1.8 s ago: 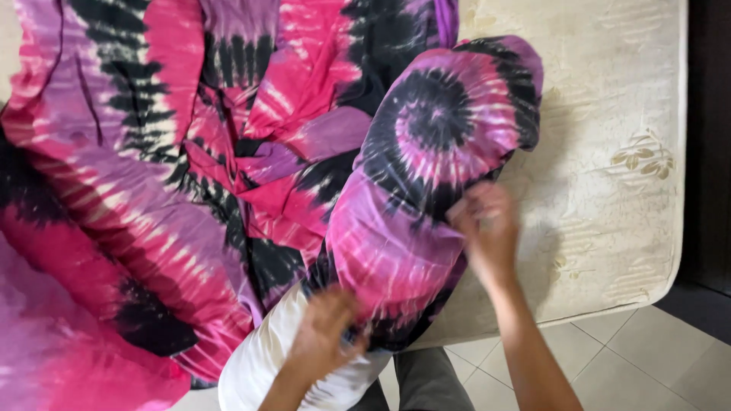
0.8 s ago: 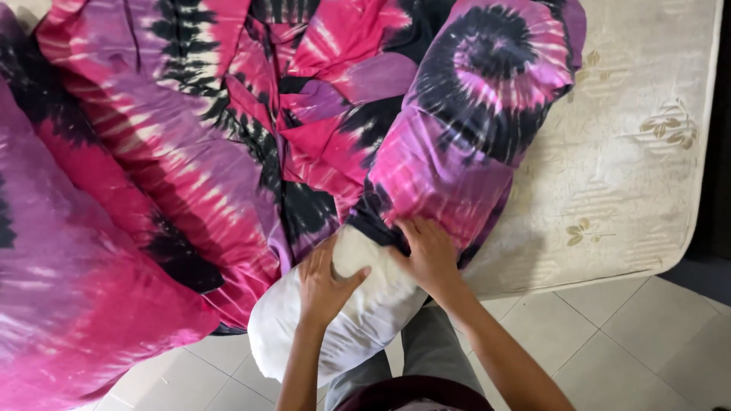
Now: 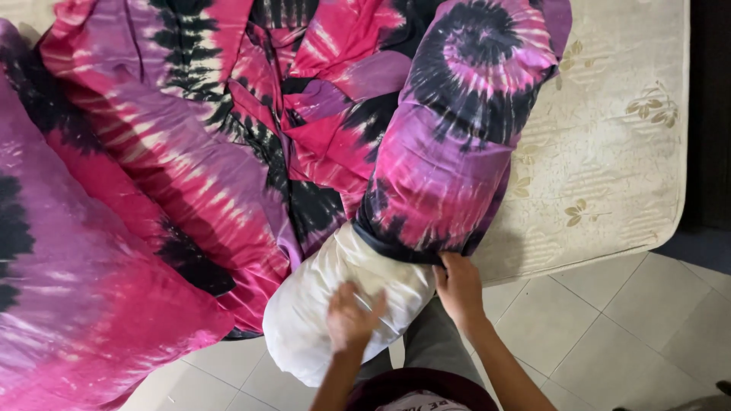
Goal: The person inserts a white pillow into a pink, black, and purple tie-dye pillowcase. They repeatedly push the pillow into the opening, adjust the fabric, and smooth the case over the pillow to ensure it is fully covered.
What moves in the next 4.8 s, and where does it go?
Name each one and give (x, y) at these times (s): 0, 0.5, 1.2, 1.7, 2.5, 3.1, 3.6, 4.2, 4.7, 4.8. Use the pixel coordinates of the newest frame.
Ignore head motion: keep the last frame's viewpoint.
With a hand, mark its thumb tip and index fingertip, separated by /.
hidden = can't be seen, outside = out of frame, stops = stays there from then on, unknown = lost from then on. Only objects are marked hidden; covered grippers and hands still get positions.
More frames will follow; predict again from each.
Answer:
white bolster pillow: (354, 291) (350, 275) (359, 294) (345, 290) (368, 282) (367, 301) (365, 303) (332, 271) (397, 297) (397, 288)
tie-dye bolster pillowcase: (459, 128) (449, 100) (397, 101) (369, 91) (361, 89) (362, 107) (380, 106) (367, 79) (355, 91) (356, 85)
left hand: (388, 292)/(360, 291) (334, 283)/(343, 278) (300, 261)/(310, 271) (353, 291)/(340, 278) (336, 254)/(303, 243) (365, 262)/(291, 241) (337, 256)/(270, 249) (355, 255)/(351, 268) (330, 255)/(334, 263) (338, 261)/(341, 270)
right hand: (435, 269)/(438, 256) (448, 241)/(451, 226) (419, 230)/(429, 222) (409, 213)/(411, 200) (412, 213)/(420, 207) (406, 236)/(409, 227) (386, 268)/(386, 257) (415, 197)/(417, 221) (396, 251)/(399, 242) (413, 221)/(414, 205)

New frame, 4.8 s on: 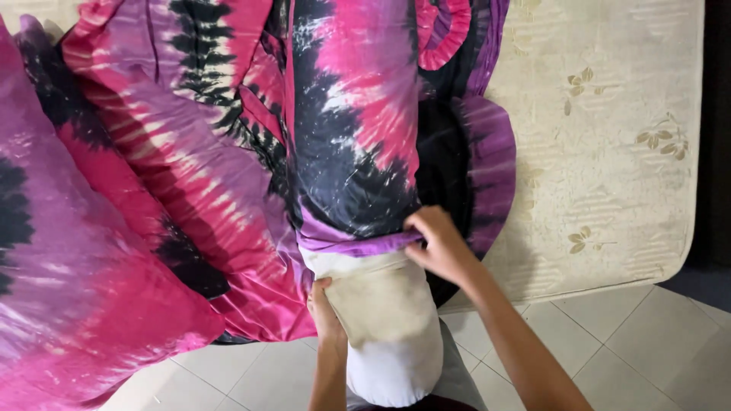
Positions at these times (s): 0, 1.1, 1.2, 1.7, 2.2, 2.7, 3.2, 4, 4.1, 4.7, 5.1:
white bolster pillow: (383, 311) (368, 323) (367, 321) (372, 315) (369, 324) (367, 298) (368, 304) (332, 346) (336, 330) (349, 331) (363, 338)
tie-dye bolster pillowcase: (356, 108) (392, 128) (391, 126) (392, 113) (380, 127) (376, 104) (412, 62) (407, 134) (410, 115) (427, 118) (449, 102)
left hand: (326, 278)/(328, 287) (380, 312)/(366, 329) (372, 306)/(360, 307) (368, 224)/(366, 219) (343, 263)/(336, 247) (320, 296)/(307, 290) (388, 334)/(376, 365) (359, 338)/(353, 351) (348, 344)/(346, 357) (342, 334)/(351, 346) (423, 354)/(421, 359)
right hand: (402, 244)/(404, 229) (399, 177)/(404, 177) (405, 178)/(405, 176) (396, 184)/(399, 181) (380, 250)/(377, 234) (395, 230)/(394, 225) (433, 194)/(436, 179) (380, 282)/(382, 295) (397, 269)/(399, 249) (419, 269)/(416, 271) (396, 224)/(407, 206)

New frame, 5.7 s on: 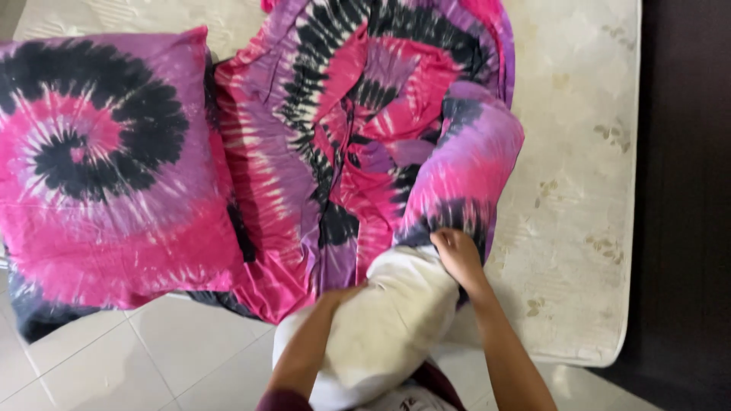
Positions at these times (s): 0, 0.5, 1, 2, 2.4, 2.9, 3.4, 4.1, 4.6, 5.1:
white bolster pillow: (383, 314) (376, 265) (349, 309) (319, 333) (343, 274) (349, 295) (337, 302) (314, 276) (314, 270) (326, 256)
tie-dye bolster pillowcase: (466, 166) (461, 148) (459, 182) (439, 214) (442, 200) (434, 220) (442, 225) (442, 245) (448, 242) (446, 234)
left hand: (372, 274)/(369, 285) (350, 257)/(353, 272) (360, 282)/(367, 304) (326, 331)/(318, 342) (415, 185)/(395, 184) (380, 214)/(379, 226) (378, 250)/(373, 257) (400, 291)/(375, 240) (378, 280)/(377, 265) (461, 228)/(450, 231)
right hand: (434, 237)/(435, 250) (421, 210)/(431, 199) (392, 272)/(401, 283) (464, 219)/(479, 190) (466, 196)/(467, 196) (451, 216)/(449, 218) (482, 227)/(479, 250) (476, 218)/(493, 209) (439, 249)/(440, 248) (459, 251)/(457, 251)

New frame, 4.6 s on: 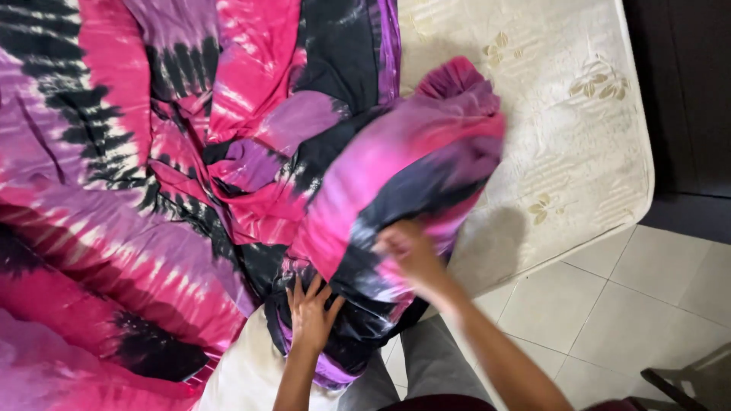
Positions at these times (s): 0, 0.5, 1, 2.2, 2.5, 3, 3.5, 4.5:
white bolster pillow: (257, 371) (251, 382) (264, 371) (247, 384) (256, 398) outside outside outside
tie-dye bolster pillowcase: (394, 217) (383, 228) (396, 224) (396, 221) (396, 221) (402, 231) (390, 223) (345, 226)
left hand: (342, 302)/(332, 283) (399, 202)/(388, 210) (385, 247)/(378, 261) (351, 255)/(341, 257) (332, 273)/(325, 281) (327, 290)/(298, 275) (308, 319)/(261, 323) (162, 196)/(143, 185)
right hand: (385, 248)/(386, 242) (407, 252)/(405, 251) (536, 144)/(537, 139) (410, 229)/(429, 214) (397, 253)/(398, 247) (408, 256)/(412, 254) (415, 257)/(422, 268) (485, 274)/(473, 266)

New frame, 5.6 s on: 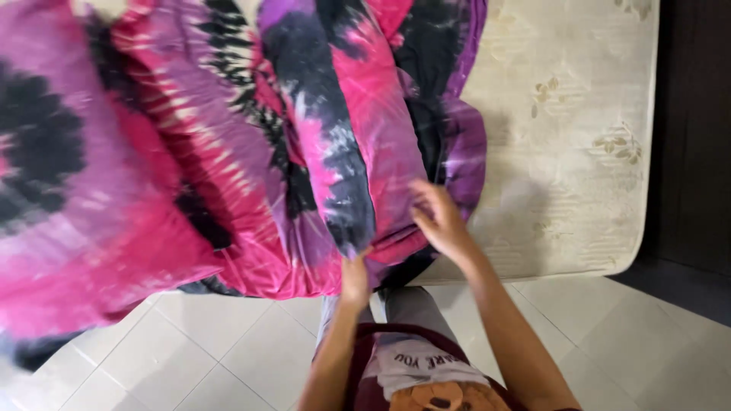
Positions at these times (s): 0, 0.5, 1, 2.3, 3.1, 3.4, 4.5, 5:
tie-dye bolster pillowcase: (348, 131) (348, 134) (362, 136) (348, 151) (359, 146) (361, 131) (321, 124) (325, 163)
left hand: (364, 251)/(368, 246) (387, 259)/(379, 256) (408, 305)/(402, 303) (352, 284)/(366, 295) (400, 279)/(384, 245) (400, 265)/(384, 258) (336, 231)/(328, 194) (336, 233)/(317, 210)
right hand: (411, 221)/(411, 187) (399, 255)/(393, 238) (417, 260)/(421, 251) (439, 271)/(439, 271) (448, 265)/(448, 254) (443, 253)/(453, 240) (404, 220)/(397, 215) (404, 241)/(401, 221)

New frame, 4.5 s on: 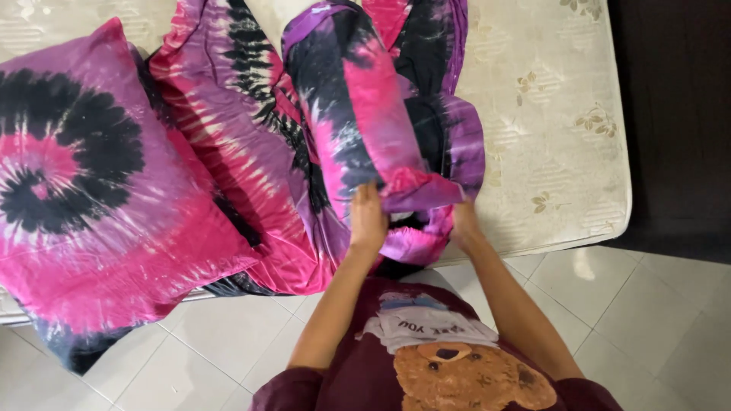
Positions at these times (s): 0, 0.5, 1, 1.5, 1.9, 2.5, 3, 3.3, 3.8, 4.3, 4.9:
white bolster pillow: (303, 6) (326, 12) (310, 32) (331, 16) (324, 16) (339, 4) (344, 4) (346, 7) (337, 13) (337, 22) (334, 13)
tie-dye bolster pillowcase: (363, 126) (376, 149) (370, 164) (385, 132) (382, 142) (372, 138) (371, 114) (371, 120) (366, 120) (374, 126) (373, 122)
left hand: (382, 218)/(373, 184) (387, 210)/(368, 194) (370, 251)/(350, 237) (396, 194)/(389, 185) (389, 213)/(380, 198) (377, 238)/(372, 228) (350, 185)/(322, 194) (317, 174)/(320, 182) (322, 167)/(312, 185) (344, 179)/(344, 190) (360, 173)/(358, 187)
right hand: (441, 202)/(434, 199) (449, 208)/(443, 193) (447, 207)/(431, 178) (437, 200)/(460, 149) (456, 157)/(450, 163) (445, 156)/(444, 143) (449, 124)/(436, 130) (444, 131)/(436, 128) (426, 138)/(422, 143) (458, 162)/(471, 133) (399, 177)/(410, 180)

